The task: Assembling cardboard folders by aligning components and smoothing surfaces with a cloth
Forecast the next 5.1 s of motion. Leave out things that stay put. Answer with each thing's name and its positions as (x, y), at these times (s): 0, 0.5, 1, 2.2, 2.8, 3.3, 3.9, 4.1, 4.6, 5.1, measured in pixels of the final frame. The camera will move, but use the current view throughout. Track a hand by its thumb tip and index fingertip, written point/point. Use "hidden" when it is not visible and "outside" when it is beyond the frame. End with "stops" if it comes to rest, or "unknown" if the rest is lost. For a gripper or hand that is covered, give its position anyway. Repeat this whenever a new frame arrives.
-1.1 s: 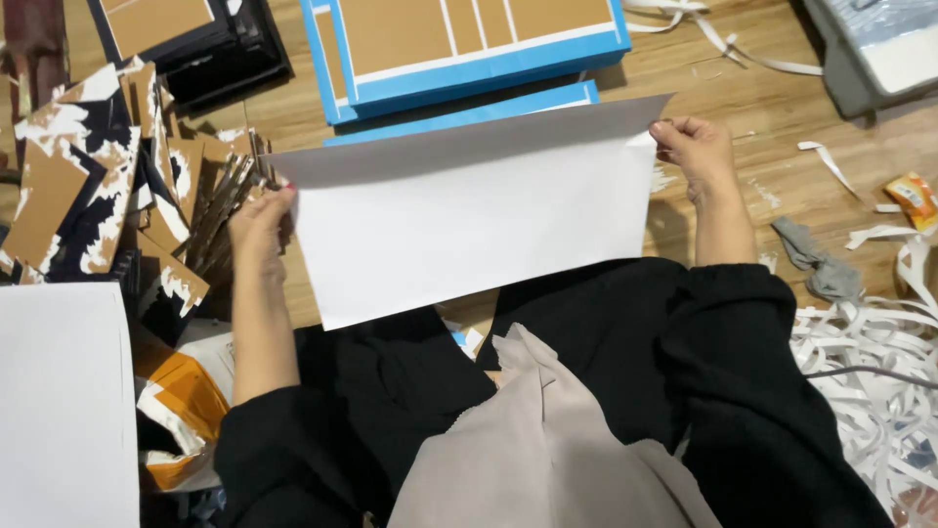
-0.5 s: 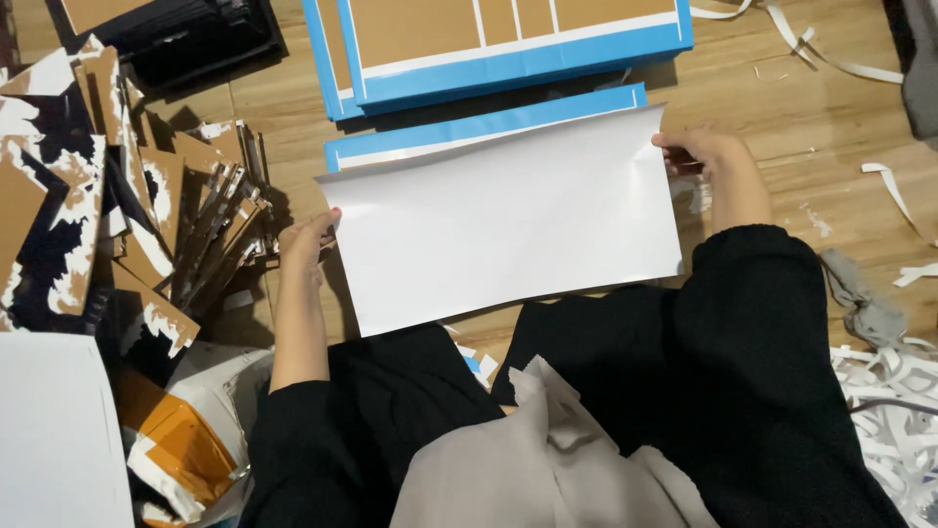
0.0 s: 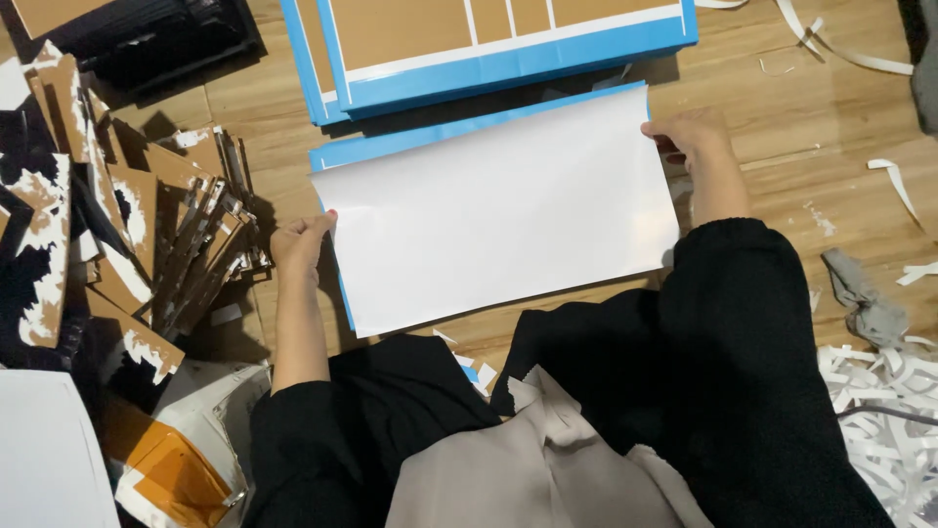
left hand: (333, 214)/(326, 224) (337, 216)/(330, 231) (338, 212)/(334, 230) (326, 175)/(324, 185) (327, 171)/(326, 190) (328, 167)/(326, 188) (333, 167)/(322, 188) (334, 167)/(314, 191) (332, 166)/(320, 190) (334, 164)/(325, 188)

